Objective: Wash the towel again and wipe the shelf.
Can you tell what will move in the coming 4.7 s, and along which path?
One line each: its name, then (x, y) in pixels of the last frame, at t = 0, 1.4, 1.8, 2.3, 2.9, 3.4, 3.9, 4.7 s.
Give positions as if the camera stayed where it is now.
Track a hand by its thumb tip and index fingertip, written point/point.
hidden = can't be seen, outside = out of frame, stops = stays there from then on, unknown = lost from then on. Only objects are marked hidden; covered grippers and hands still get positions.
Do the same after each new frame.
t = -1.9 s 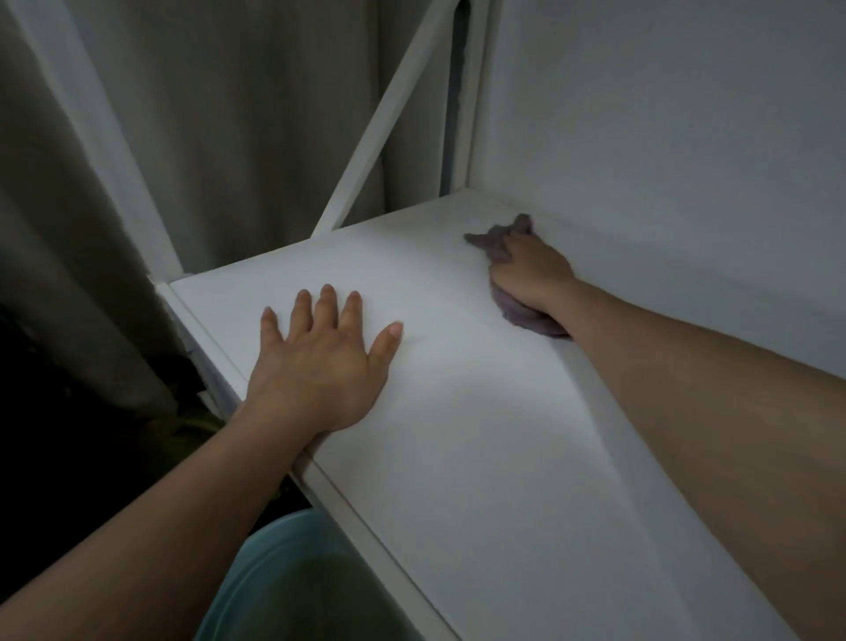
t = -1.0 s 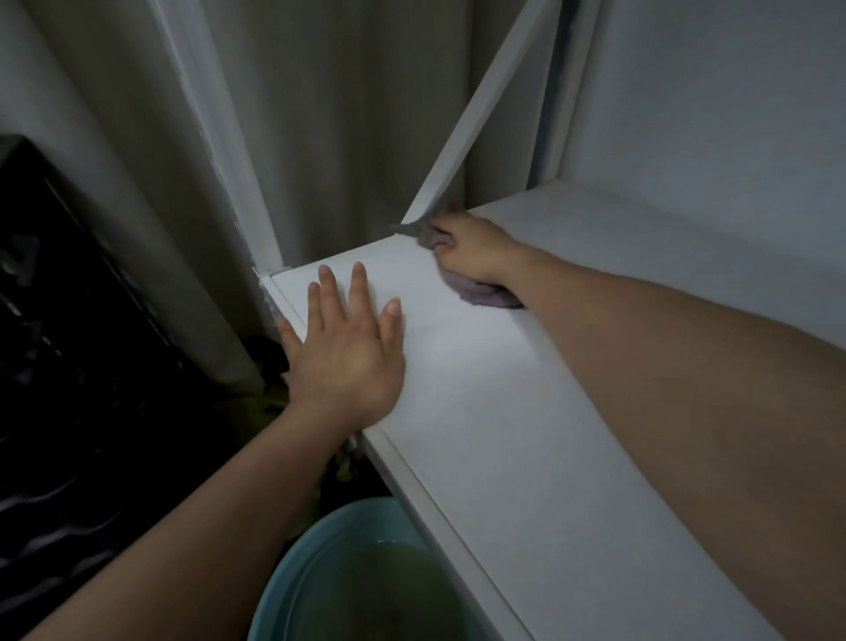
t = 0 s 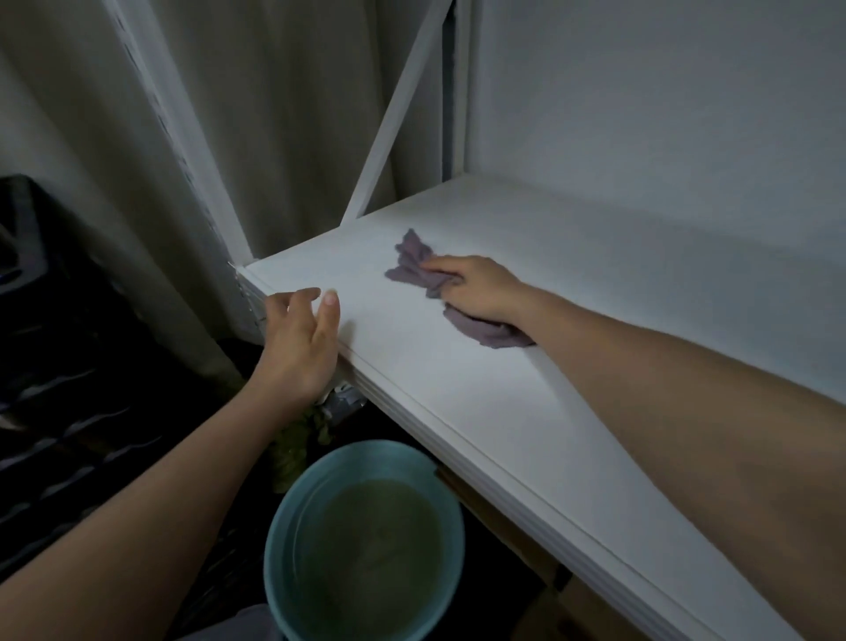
purple towel: (449, 293) (639, 530) (668, 382) (590, 488) outside outside (565, 547) hidden
left hand: (331, 289)/(324, 291) (499, 319)/(491, 323) (440, 325)/(442, 317) (440, 367)/(458, 363) (481, 544)/(514, 554) outside outside unknown
right hand: (439, 280)/(417, 261) (682, 505)/(630, 431) (664, 364)/(662, 326) (631, 473)/(588, 488) outside outside (624, 592)/(573, 515) unknown

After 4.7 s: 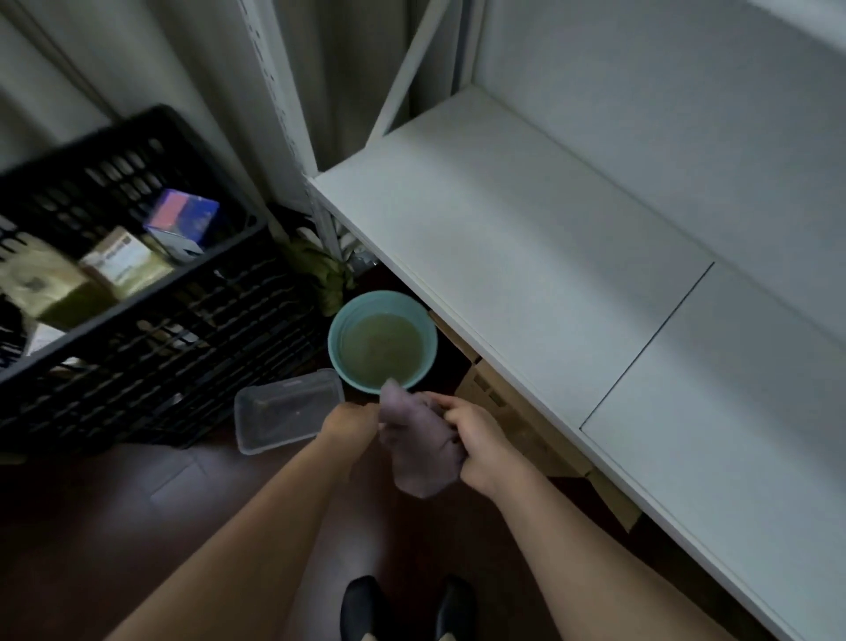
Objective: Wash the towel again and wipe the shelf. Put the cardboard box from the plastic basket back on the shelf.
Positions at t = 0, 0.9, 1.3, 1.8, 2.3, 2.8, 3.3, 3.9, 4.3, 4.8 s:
purple towel: (420, 440) outside outside outside outside outside outside outside hidden hidden
small box with pale yellow label: (53, 284) (53, 284) (53, 284) (53, 284) (37, 276) (28, 291) (24, 287) outside (132, 86) (340, 165)
brown box with white label and red sticker: (128, 263) (128, 263) (128, 263) (128, 263) (133, 263) (141, 294) (130, 285) (79, 153) (260, 122) (430, 188)
left hand: (376, 405)/(376, 421) outside outside outside (58, 251)/(10, 299) (21, 286)/outside (14, 286)/outside outside (106, 103)/(130, 119) (331, 198)/(327, 178)
right hand: (442, 417)/(420, 401) outside (8, 406)/outside (65, 271)/(65, 269) (88, 293)/(81, 275) (129, 296)/(170, 267) (115, 306)/(136, 256) (67, 152)/(86, 133) (244, 127)/(254, 114) (410, 205)/(433, 182)

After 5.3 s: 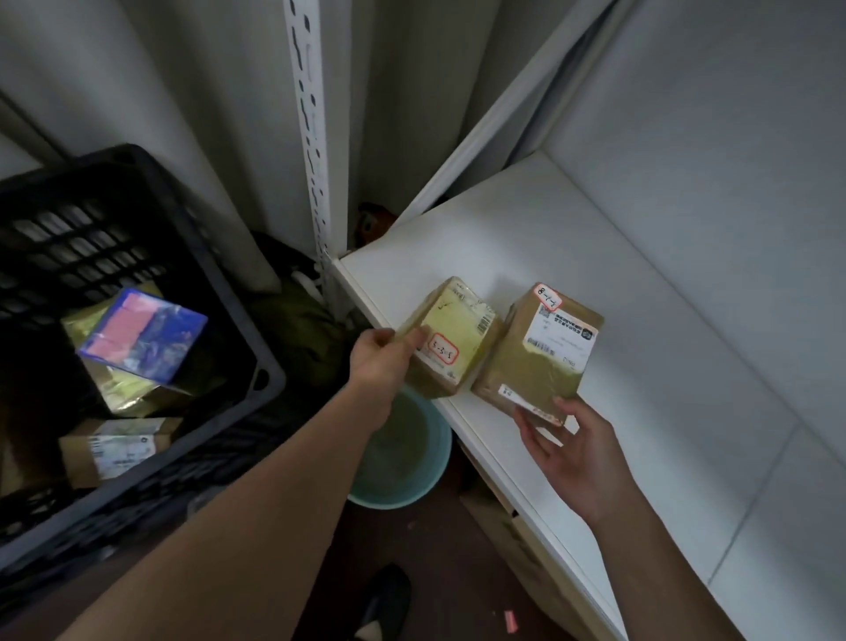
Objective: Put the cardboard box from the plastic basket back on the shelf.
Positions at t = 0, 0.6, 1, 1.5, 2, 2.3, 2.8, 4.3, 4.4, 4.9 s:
small box with pale yellow label: (449, 337) (449, 278) stops
brown box with white label and red sticker: (539, 357) (525, 350) (521, 387) (506, 342) (524, 344) (532, 355) stops
blue and pink box: (143, 336) (143, 336) (143, 336) (143, 336) (143, 336) (143, 336) (143, 336) (143, 336) (143, 336) (123, 341)
left hand: (430, 325)/(399, 331) (436, 290)/(409, 300) (479, 338)/(463, 351) (486, 357)/(452, 330) (489, 324)/(476, 320) (523, 381)/(500, 331) (503, 345)/(503, 350) (59, 281)/(82, 269) (0, 296)/(20, 282) outside
right hand: (545, 399)/(541, 382) (545, 387)/(532, 381) (590, 383)/(600, 375) (524, 347)/(563, 327) (532, 366)/(566, 337) (582, 354)/(534, 356) (590, 355)/(567, 366) (213, 297)/(222, 271) (155, 307)/(151, 278) (123, 383)/(158, 287)

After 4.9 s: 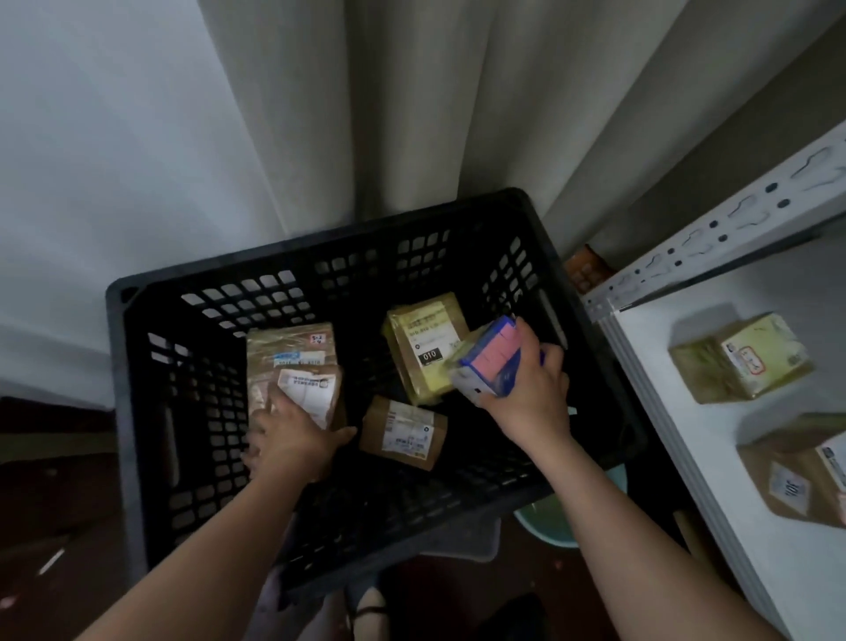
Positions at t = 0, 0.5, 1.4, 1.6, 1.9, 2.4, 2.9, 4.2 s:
blue and pink box: (489, 359) (487, 368) outside outside outside outside outside outside
small worn brown box with white label: (304, 400) (326, 370) outside outside outside outside outside outside
left hand: (357, 426)/(266, 383) (369, 383)/(280, 372) outside/(714, 516) outside/(751, 569) outside/(795, 639) outside outside/(791, 632) outside
right hand: (478, 393)/(521, 319) (499, 372)/(550, 350) outside outside outside outside outside outside

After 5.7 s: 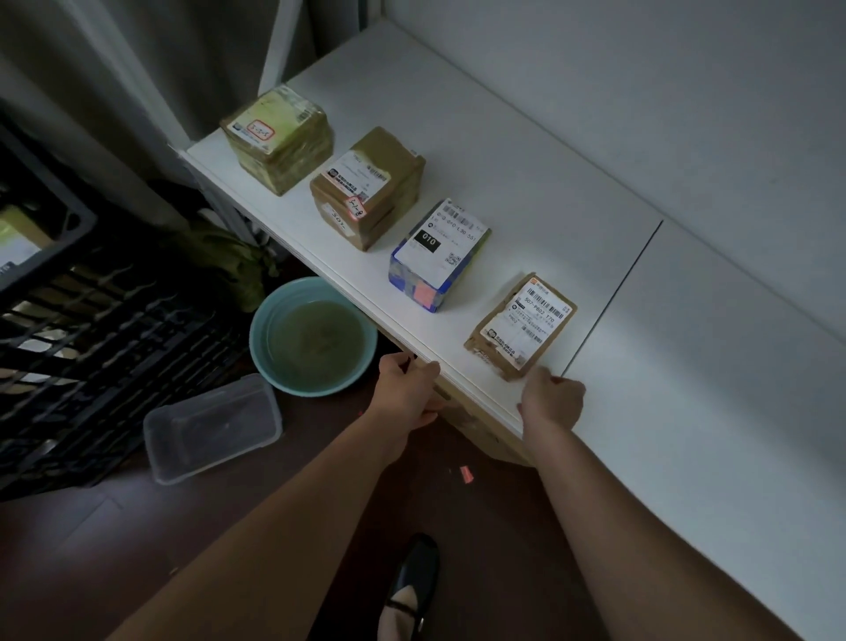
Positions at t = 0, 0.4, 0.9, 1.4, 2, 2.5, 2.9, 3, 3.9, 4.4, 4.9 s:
yellow-taped box with 010 label: (19, 238) (19, 238) (19, 238) (4, 262) outside outside outside outside (446, 405) (682, 501) (698, 458)
large flat brown box: outside outside outside outside outside outside outside outside (256, 377) (499, 440) (527, 452)
left hand: (435, 364)/(410, 356) (164, 271)/(183, 262) outside outside outside outside outside outside (219, 425)/(181, 413) (498, 484)/(454, 483) (538, 496)/(490, 488)
right hand: (543, 370)/(549, 380) (313, 276)/(301, 259) outside (17, 280)/(81, 260) outside/(15, 282) outside outside outside/(16, 151) (464, 470)/(501, 412) (675, 554)/(693, 513) (691, 488)/(698, 476)

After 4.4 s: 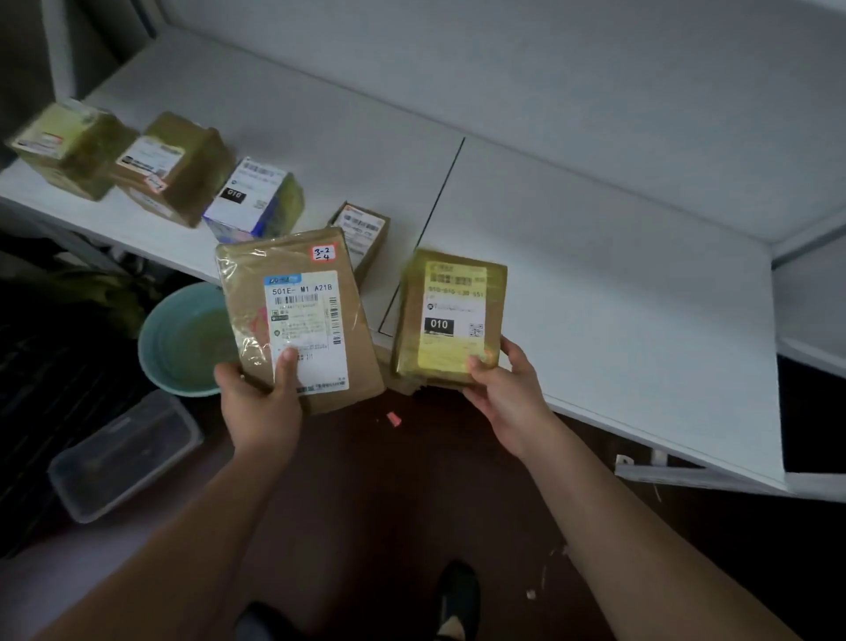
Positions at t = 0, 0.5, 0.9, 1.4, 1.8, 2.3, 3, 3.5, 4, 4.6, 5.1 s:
yellow-taped box with 010 label: (452, 319) (482, 294) (458, 271) (462, 269) (491, 259) (491, 259) (491, 259) (493, 267) (487, 262) stops
large flat brown box: (301, 321) (345, 331) (323, 339) (332, 347) (394, 349) (517, 366) (607, 371) (611, 326) (600, 324) (608, 308) (604, 311)
left hand: (288, 344)/(257, 358) (340, 352)/(310, 365) (316, 360)/(285, 372) (323, 368)/(294, 380) (378, 376)/(362, 391) (477, 404)/(482, 422) (564, 413)/(557, 385) (543, 344)/(531, 304) (533, 337)/(527, 300) (585, 342)/(552, 330) (539, 354)/(523, 348)
right hand: (467, 365)/(487, 336) (488, 321)/(505, 316) (471, 290)/(484, 292) (483, 284)/(508, 296) (448, 407)/(460, 366) (547, 436)/(554, 398) (643, 429)/(639, 406) (651, 380)/(647, 363) (638, 376)/(634, 360) (636, 356)/(635, 342) (629, 364)/(640, 372)

